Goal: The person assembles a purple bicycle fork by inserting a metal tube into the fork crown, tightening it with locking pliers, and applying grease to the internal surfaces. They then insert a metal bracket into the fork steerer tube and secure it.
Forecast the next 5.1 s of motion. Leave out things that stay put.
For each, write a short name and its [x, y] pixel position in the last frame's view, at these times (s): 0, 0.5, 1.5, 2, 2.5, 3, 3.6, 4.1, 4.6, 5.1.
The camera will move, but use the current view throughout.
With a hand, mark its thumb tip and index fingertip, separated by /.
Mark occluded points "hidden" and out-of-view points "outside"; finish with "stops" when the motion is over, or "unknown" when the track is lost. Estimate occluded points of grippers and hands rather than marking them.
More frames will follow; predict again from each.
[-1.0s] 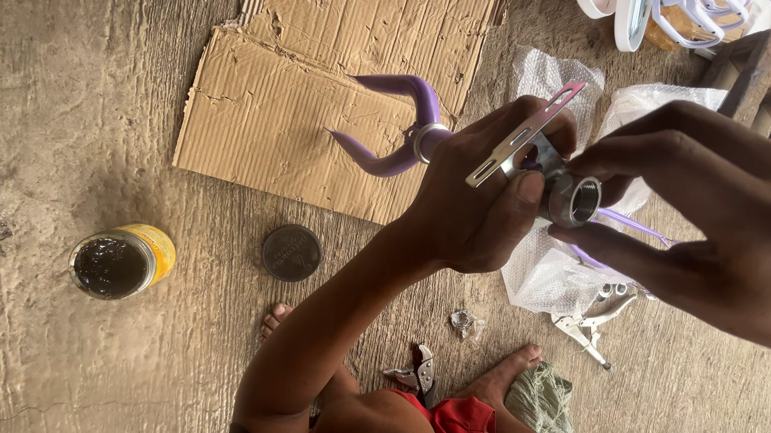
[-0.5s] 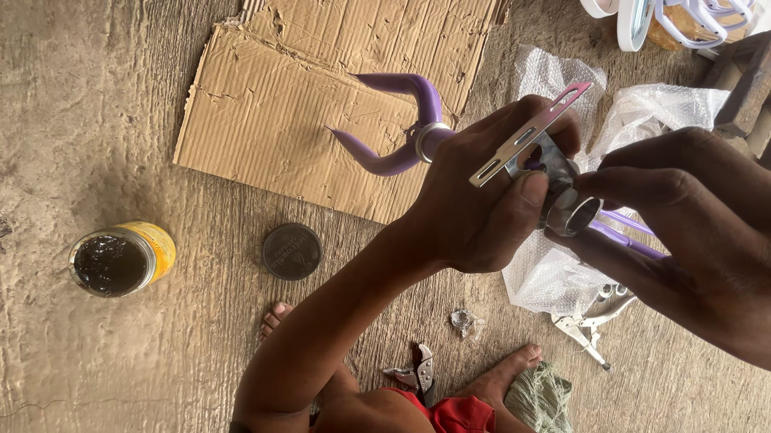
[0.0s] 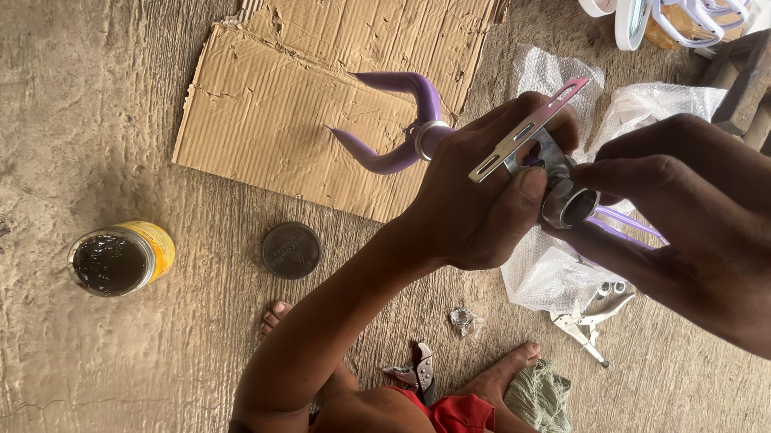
purple bicycle fork: [413, 130] [412, 130] [416, 129] [419, 129] [430, 101] [413, 107] [451, 108] [445, 106] stops
purple bicycle frame: [614, 229] [606, 227] [591, 230] [613, 238] [563, 209] [571, 214] [568, 212] stops
slotted metal bracket: [531, 132] [529, 130] [532, 134] [521, 136] [453, 126] [334, 87] [427, 86] [412, 93] [406, 82] [405, 58]
silver headset locknut: [572, 204] [570, 199] [562, 208] [554, 208] [514, 195] [461, 177] [462, 174] [461, 169] [447, 164] [438, 167]
left hand: [541, 168]/[560, 150] [540, 165]/[562, 143] [542, 171]/[563, 148] [538, 169]/[569, 152] [488, 151]/[489, 145] [471, 226]/[431, 169] [441, 206]/[475, 137] [466, 197]/[444, 157] [465, 193]/[428, 129] [455, 182]/[407, 155]
right hand: [564, 240]/[580, 178] [557, 232]/[603, 189] [554, 236]/[593, 199] [546, 228]/[590, 186] [486, 242]/[525, 155] [445, 190]/[471, 155] [442, 189]/[468, 157] [445, 187]/[469, 154] [439, 183]/[466, 152] [442, 192]/[467, 158]

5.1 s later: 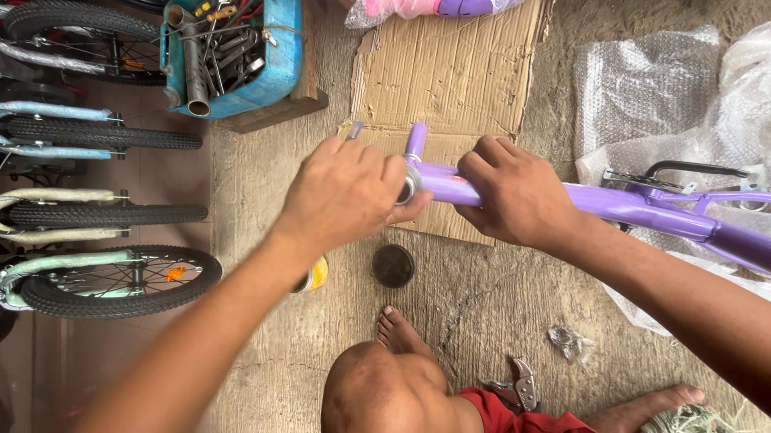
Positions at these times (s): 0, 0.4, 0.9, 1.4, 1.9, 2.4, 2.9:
purple bicycle frame: [596, 201] [595, 201] [593, 199] [592, 204] [594, 203] [605, 201] [611, 207]
slotted metal bracket: [357, 131] [356, 134] [355, 137] [354, 141] [349, 152] [364, 140] [379, 119]
silver headset locknut: [406, 186] [412, 188] [420, 189] [409, 194] [402, 187] [409, 176] [435, 172]
left hand: [428, 194]/[376, 183] [445, 189]/[405, 150] [429, 207]/[386, 164] [431, 201]/[380, 191] [421, 186]/[372, 191] [441, 190]/[382, 173] [444, 186]/[394, 163]
right hand: [459, 204]/[472, 174] [459, 201]/[473, 174] [462, 199]/[473, 173] [461, 209]/[470, 183] [455, 204]/[468, 180] [465, 192]/[477, 168] [478, 192]/[486, 165]

